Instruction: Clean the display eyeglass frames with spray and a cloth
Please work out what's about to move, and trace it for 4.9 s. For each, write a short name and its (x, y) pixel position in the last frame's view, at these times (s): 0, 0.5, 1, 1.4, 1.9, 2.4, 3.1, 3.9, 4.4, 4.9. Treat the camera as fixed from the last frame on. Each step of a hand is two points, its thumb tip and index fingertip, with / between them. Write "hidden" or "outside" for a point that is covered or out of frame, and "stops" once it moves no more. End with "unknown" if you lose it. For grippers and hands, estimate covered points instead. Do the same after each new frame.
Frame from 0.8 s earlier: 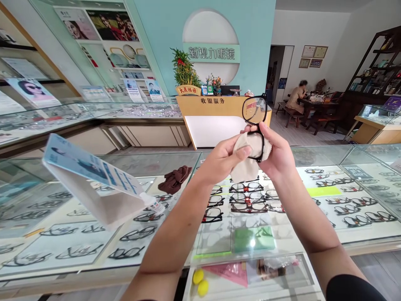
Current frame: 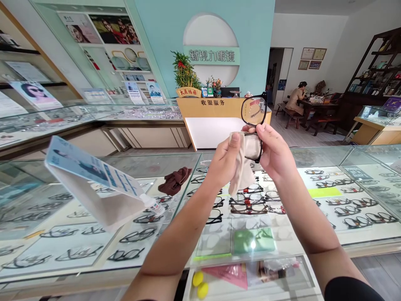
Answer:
black-framed eyeglasses: (253, 129) (240, 149) (240, 147) (240, 149) (240, 155) (238, 149) (237, 152) (236, 151) (255, 143) (251, 143)
beige cleaning cloth: (242, 163) (223, 157) (226, 152) (226, 154) (222, 154) (225, 155) (222, 152) (224, 153) (204, 133) (213, 148)
left hand: (240, 131)/(249, 139) (218, 121)/(227, 135) (242, 146)/(235, 138) (243, 136)/(233, 140) (235, 125)/(225, 145) (247, 140)/(232, 138) (229, 122)/(226, 143) (223, 118)/(220, 142) (228, 129)/(220, 122) (247, 153)/(226, 116)
right hand: (254, 121)/(254, 133) (236, 148)/(243, 155) (237, 144)/(243, 152) (236, 150)/(241, 155) (231, 158)/(240, 161) (236, 149)/(238, 154) (234, 152)/(239, 153) (233, 151)/(235, 152) (254, 139)/(259, 147) (264, 131)/(258, 136)

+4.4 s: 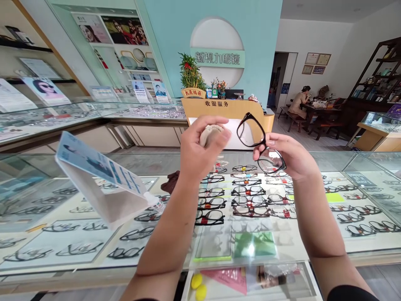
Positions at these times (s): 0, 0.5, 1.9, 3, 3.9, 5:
black-framed eyeglasses: (262, 145) (258, 145) (249, 116) (245, 120) stops
beige cleaning cloth: (211, 135) (220, 150) (208, 138) stops
left hand: (235, 131)/(227, 124) (253, 156)/(234, 118) (234, 133)/(211, 109) (238, 136)/(213, 109) stops
right hand: (261, 142)/(265, 150) (272, 134)/(265, 139) (267, 131)/(280, 106) (260, 135)/(263, 117) (260, 135)/(264, 119) (261, 134)/(268, 120)

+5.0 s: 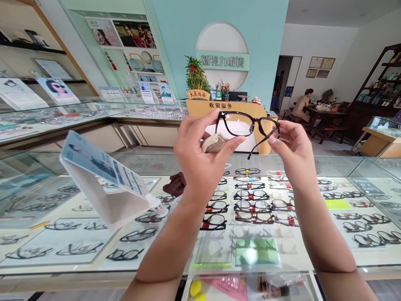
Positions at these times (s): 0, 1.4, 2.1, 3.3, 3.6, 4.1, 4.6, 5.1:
black-framed eyeglasses: (254, 124) (253, 123) (252, 122) (257, 128) (257, 128) (260, 128) (259, 131) (253, 133)
beige cleaning cloth: (213, 143) (221, 143) (219, 146) (224, 148) (224, 148) (226, 148) (222, 151) (224, 156)
left hand: (243, 139)/(219, 111) (244, 137)/(227, 112) (248, 140)/(208, 106) (255, 146)/(217, 108) (255, 149)/(217, 110) (258, 149)/(219, 113) (255, 151)/(211, 116) (251, 144)/(209, 112)
right hand: (267, 138)/(275, 124) (265, 145)/(290, 113) (285, 131)/(283, 107) (299, 125)/(289, 118) (301, 122)/(289, 120) (300, 122)/(287, 119) (294, 124)/(285, 124) (282, 126)/(273, 132)

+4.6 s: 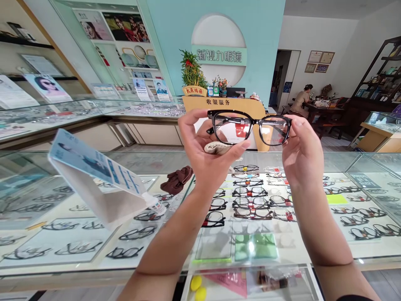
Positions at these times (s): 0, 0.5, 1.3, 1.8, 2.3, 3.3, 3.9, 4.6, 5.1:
black-framed eyeglasses: (255, 126) (250, 129) (258, 149) (264, 140) (274, 164) (281, 188) stops
beige cleaning cloth: (217, 148) (220, 152) (236, 183) (241, 181) (247, 170) (222, 178) stops
left hand: (251, 147)/(206, 112) (247, 140)/(203, 108) (247, 119)/(251, 144) (255, 117)/(262, 146) (271, 177)/(260, 170) (244, 180)/(226, 173) (242, 181)/(226, 174) (244, 181)/(227, 176) (240, 179)/(226, 174)
right hand: (292, 119)/(283, 119) (280, 121)/(270, 128) (251, 155)/(247, 134) (254, 154)/(255, 135) (275, 166)/(284, 156) (287, 192)/(284, 188) (286, 191)/(282, 190) (284, 180)/(280, 179) (287, 170)/(283, 170)

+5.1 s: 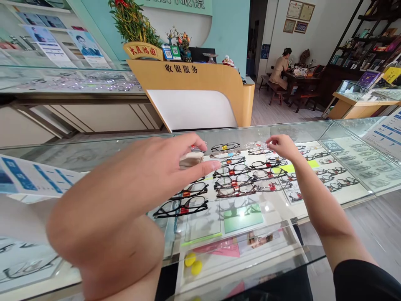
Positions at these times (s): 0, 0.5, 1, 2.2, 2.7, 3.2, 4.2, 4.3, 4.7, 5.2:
beige cleaning cloth: (191, 159) (191, 150) (205, 180) (204, 183) (192, 182) (186, 183) (194, 183) (195, 183) (192, 180) (193, 176)
clear-framed eyeglasses: (261, 150) (248, 139) (222, 136) (228, 147) (234, 148) (237, 146) (230, 152) (230, 153) (252, 132) (258, 124)
left hand: (215, 158)/(199, 155) (223, 138)/(212, 143) (225, 146)/(218, 149) (226, 151)/(222, 155) (210, 151)/(203, 156) (190, 132)/(205, 136) (217, 148)/(218, 146) (218, 148)/(215, 147) (208, 138)/(198, 145) (198, 152)/(192, 144)
right hand: (268, 144)/(265, 145) (247, 138)/(247, 137) (230, 149)/(219, 147) (233, 151)/(232, 154) (238, 152)/(240, 154) (239, 145)/(243, 148) (232, 156)/(234, 157) (233, 154)/(234, 154) (249, 133)/(250, 136) (259, 124)/(259, 128)

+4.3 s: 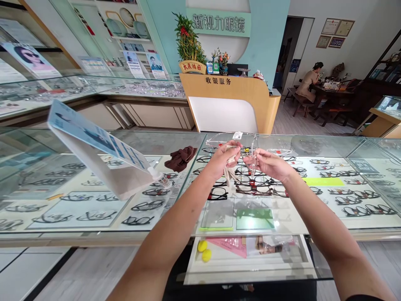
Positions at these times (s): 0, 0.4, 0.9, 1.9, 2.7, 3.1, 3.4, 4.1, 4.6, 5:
clear-framed eyeglasses: (253, 154) (275, 138) (281, 132) (281, 134) (273, 137) (255, 146) (246, 153) (258, 147) stops
small white spray bottle: (160, 177) (160, 177) (160, 177) (155, 173) (230, 145) (233, 154) (235, 153) (240, 161) (187, 136) (193, 145)
left hand: (244, 148)/(240, 147) (237, 138)/(227, 144) (225, 151)/(221, 143) (167, 177)/(149, 167) (227, 133)/(231, 145) (232, 142)/(235, 158) (240, 147)/(234, 159) (253, 160)/(240, 165) (195, 136)/(193, 135) (199, 150)/(197, 147)
right hand: (256, 155)/(256, 156) (272, 139)/(272, 141) (282, 132)/(282, 136) (285, 135)/(280, 138) (276, 141)/(271, 141) (253, 154)/(256, 156) (244, 163)/(249, 163) (258, 149)/(258, 152) stops

